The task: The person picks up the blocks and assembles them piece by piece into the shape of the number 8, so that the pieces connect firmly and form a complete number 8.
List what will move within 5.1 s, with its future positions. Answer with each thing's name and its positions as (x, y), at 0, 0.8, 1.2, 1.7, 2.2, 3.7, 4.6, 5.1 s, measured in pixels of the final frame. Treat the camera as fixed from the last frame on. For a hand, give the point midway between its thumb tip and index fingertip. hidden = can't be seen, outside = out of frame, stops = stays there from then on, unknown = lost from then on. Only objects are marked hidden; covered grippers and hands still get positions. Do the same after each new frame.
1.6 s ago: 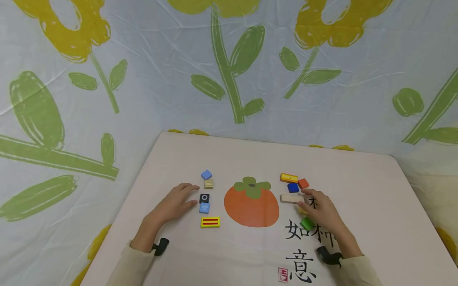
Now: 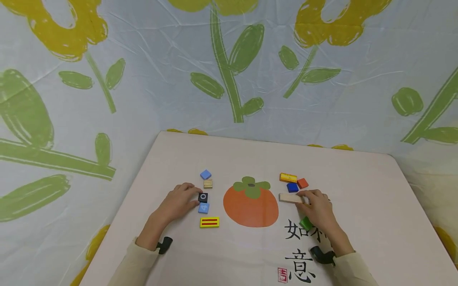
long plain wooden block: (291, 198) (270, 191) (260, 188) (255, 188) stops
black square block with white ring: (203, 197) (221, 180) (233, 174) (241, 177) stops
left hand: (200, 199) (219, 182) (232, 176) (240, 178) (240, 179) (240, 179) (222, 180) (207, 191)
right hand: (299, 200) (278, 194) (268, 191) (262, 191) stops

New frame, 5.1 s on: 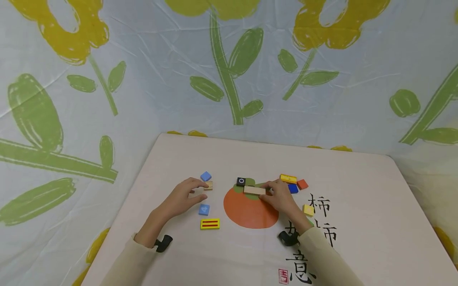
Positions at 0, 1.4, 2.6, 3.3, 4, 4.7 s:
light blue square block with white pattern: (204, 210) (205, 210) (227, 202) (237, 197) stops
left hand: (208, 194) (204, 213) (226, 204) (236, 199) (241, 199) (241, 198)

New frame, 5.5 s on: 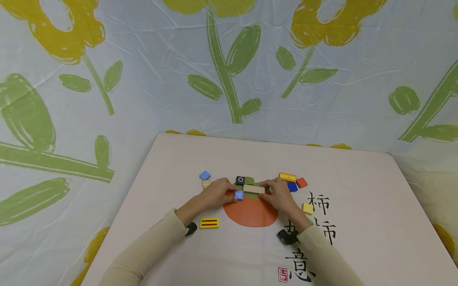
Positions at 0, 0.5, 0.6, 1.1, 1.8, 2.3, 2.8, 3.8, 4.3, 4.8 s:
red square block: (302, 183) (302, 183) (302, 183) (302, 183) (302, 183) (302, 183) (301, 183) (297, 182) (283, 186) (272, 188)
right hand: (260, 193) (260, 192) (262, 191) (276, 187) (305, 177) (306, 179) (304, 183) (300, 184) (286, 188) (277, 190)

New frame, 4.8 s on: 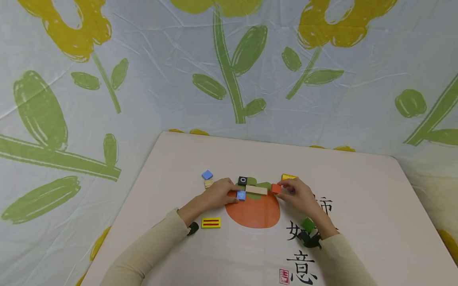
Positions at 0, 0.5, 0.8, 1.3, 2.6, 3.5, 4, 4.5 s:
right hand: (280, 192) (275, 187) (274, 186) (274, 187) (289, 181) (318, 204) (317, 213) (315, 213)

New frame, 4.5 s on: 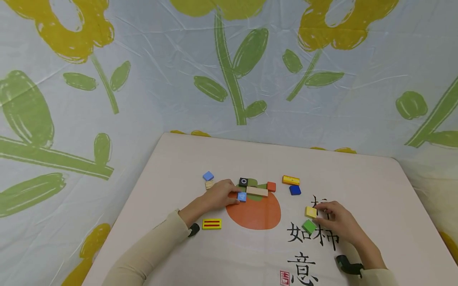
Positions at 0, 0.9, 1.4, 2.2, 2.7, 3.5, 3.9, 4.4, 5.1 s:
pale yellow square block: (311, 212) (302, 204) (283, 199) (271, 201) stops
left hand: (242, 199) (242, 199) (242, 199) (242, 199) (242, 199) (242, 199) (241, 199) (233, 196) (208, 186)
right hand: (315, 215) (306, 207) (288, 203) (275, 204) stops

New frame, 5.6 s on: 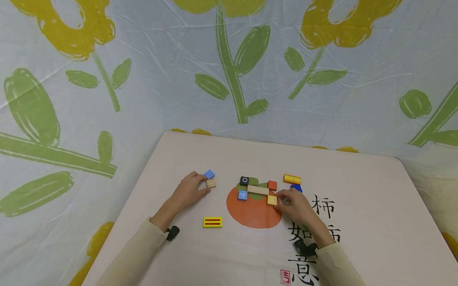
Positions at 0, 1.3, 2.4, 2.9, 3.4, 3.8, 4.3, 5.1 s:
small square wooden block: (211, 183) (230, 200) (239, 206) stops
left hand: (208, 185) (227, 204) (236, 211) stops

